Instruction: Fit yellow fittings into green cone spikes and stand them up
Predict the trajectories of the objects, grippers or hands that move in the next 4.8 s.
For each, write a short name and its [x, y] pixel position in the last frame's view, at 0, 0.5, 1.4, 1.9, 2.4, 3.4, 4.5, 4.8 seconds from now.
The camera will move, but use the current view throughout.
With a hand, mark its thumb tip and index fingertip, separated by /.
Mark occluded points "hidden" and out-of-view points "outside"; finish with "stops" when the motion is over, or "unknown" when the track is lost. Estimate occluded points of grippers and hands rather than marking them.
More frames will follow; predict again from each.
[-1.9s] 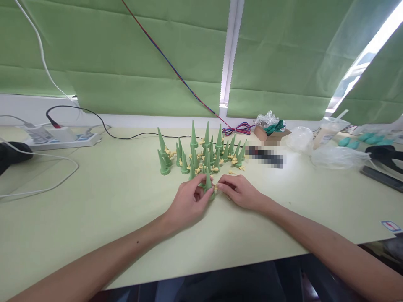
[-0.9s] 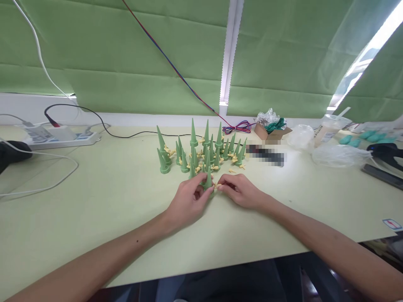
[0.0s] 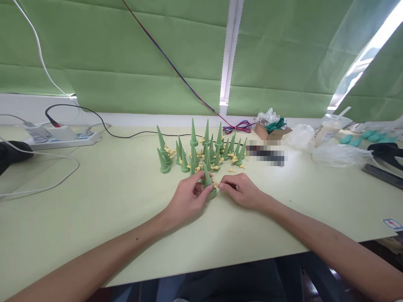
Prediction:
green cone spike: [208, 181] [212, 182] [220, 186] [225, 164] stops
green cone spike: [163, 163] [163, 163] [163, 163] [163, 161] [162, 159] [163, 161] [209, 196] [211, 192]
yellow valve fitting: [216, 186] [218, 191] [226, 170] [231, 160] [230, 159] [233, 159] hidden hidden
left hand: [215, 185]/[214, 182] [218, 188]/[220, 176] [214, 195]/[216, 193] [163, 149]/[157, 142] [170, 163]/[169, 159] [172, 151]/[179, 156] [217, 194]/[215, 194] [217, 198]/[212, 200]
right hand: [219, 185]/[225, 194] [215, 199]/[228, 201] [222, 185]/[226, 190] [233, 162]/[233, 166] [230, 161]/[232, 166] [232, 162]/[231, 157] [244, 162]/[242, 163] [242, 167]/[240, 168]

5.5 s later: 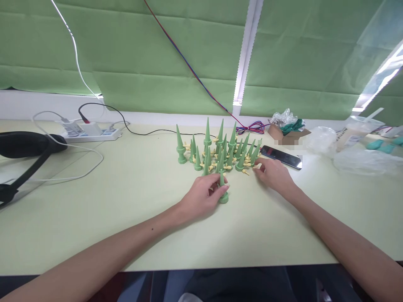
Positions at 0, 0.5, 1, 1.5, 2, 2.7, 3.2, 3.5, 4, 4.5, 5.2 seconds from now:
green cone spike: [222, 190] [221, 189] [216, 184] [218, 188] [221, 191] [218, 185] [219, 186] [220, 183] [223, 183] [225, 181] [231, 181]
yellow valve fitting: [254, 168] [247, 173] [235, 183] [228, 188] [229, 186] [229, 186] [227, 187] [230, 188] [230, 184] [232, 183] [238, 178]
left hand: [228, 185]/[227, 190] [227, 181]/[215, 192] [223, 174]/[212, 185] [224, 176]/[211, 187] [228, 178]/[218, 189] [224, 173]/[216, 184] [224, 178]/[217, 187] [226, 181]/[220, 189] [225, 180]/[223, 186] [229, 187]/[232, 183] [226, 174]/[222, 194]
right hand: [258, 169]/[255, 167] [256, 169]/[257, 172] [239, 181]/[239, 184] [234, 187]/[231, 188] [235, 184]/[233, 187] [233, 186]/[232, 187] [232, 187]/[227, 189] [232, 184]/[231, 191] [233, 180]/[238, 191] [234, 182]/[242, 193] [239, 175]/[245, 187]

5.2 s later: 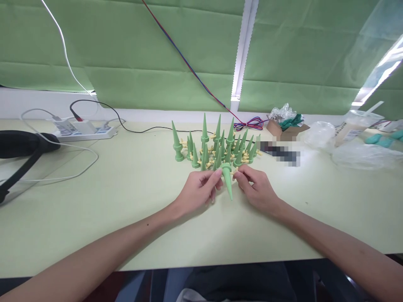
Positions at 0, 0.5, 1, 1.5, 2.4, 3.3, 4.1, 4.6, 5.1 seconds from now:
green cone spike: [227, 178] [227, 185] [229, 173] [228, 185] [229, 175] [230, 189] [234, 172] [228, 185] [227, 181]
left hand: [222, 171]/[219, 192] [227, 181]/[219, 191] [225, 179]/[221, 187] [226, 172]/[222, 198] [225, 178]/[222, 180] [231, 184]/[220, 194] [225, 174]/[222, 187] [226, 173]/[225, 195] [230, 184]/[220, 193]

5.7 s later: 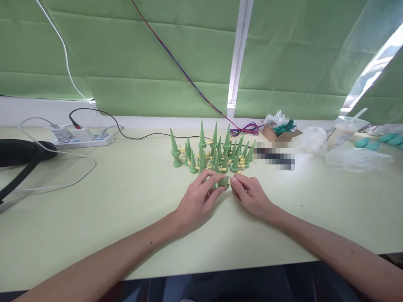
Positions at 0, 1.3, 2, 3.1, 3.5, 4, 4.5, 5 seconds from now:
green cone spike: [224, 181] [228, 190] [228, 186] [225, 187] [222, 182] [223, 182] [224, 188] [222, 186]
left hand: [221, 187]/[225, 182] [227, 192]/[227, 190] [224, 180]/[222, 197] [226, 192]/[217, 203] [225, 187]/[226, 188] [231, 189]/[231, 183] [225, 193]/[224, 192] [227, 191]/[223, 188]
right hand: [231, 178]/[240, 194] [234, 180]/[242, 197] [236, 180]/[242, 194] [230, 185]/[244, 196] [227, 189]/[240, 197] [224, 196]/[240, 200] [242, 169]/[242, 170] [242, 174]/[241, 177]

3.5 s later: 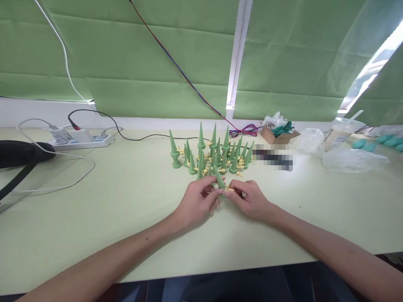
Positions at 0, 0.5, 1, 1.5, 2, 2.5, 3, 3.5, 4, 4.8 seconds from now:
yellow valve fitting: [229, 190] [228, 191] [229, 191] [227, 191] [227, 191] [227, 191] [226, 189] [227, 189] [227, 192] [221, 182]
small yellow pin fitting: [239, 176] [239, 176] [238, 175] [238, 174] [232, 172] [232, 171] [228, 185] [228, 186] [232, 178] [231, 178]
left hand: [224, 188]/[225, 189] [229, 190]/[230, 184] [224, 194]/[223, 193] [225, 192]/[222, 189] [225, 192]/[219, 187] [226, 193]/[219, 189] [224, 193]/[225, 194] [221, 190]/[226, 193] [219, 186]/[216, 184] [218, 182]/[209, 190]
right hand: [226, 190]/[239, 198] [223, 197]/[239, 201] [241, 170]/[240, 171] [240, 175]/[240, 178] [233, 174]/[231, 171] [233, 173]/[231, 172] [230, 185]/[235, 189] [230, 187]/[229, 188] [235, 181]/[234, 185] [233, 181]/[232, 184]

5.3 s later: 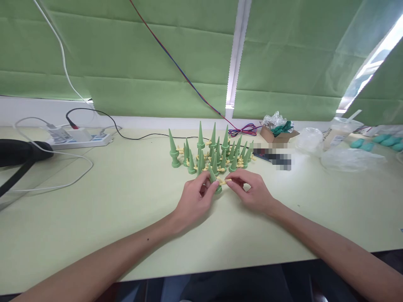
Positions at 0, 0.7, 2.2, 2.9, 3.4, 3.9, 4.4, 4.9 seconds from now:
green cone spike: [215, 182] [218, 184] [219, 184] [216, 181] [217, 182] [216, 182] [215, 187] [217, 191]
left hand: [219, 182]/[213, 190] [221, 188]/[217, 192] [222, 190]/[219, 194] [219, 187]/[213, 194] [219, 187]/[213, 195] [219, 187]/[220, 183] [218, 190]/[222, 188] [221, 192]/[224, 192]
right hand: [230, 181]/[227, 183] [228, 180]/[235, 194] [229, 181]/[236, 196] [228, 183]/[231, 190] [228, 182]/[235, 195] [228, 182]/[225, 183] [227, 185]/[227, 189] [227, 184]/[238, 195]

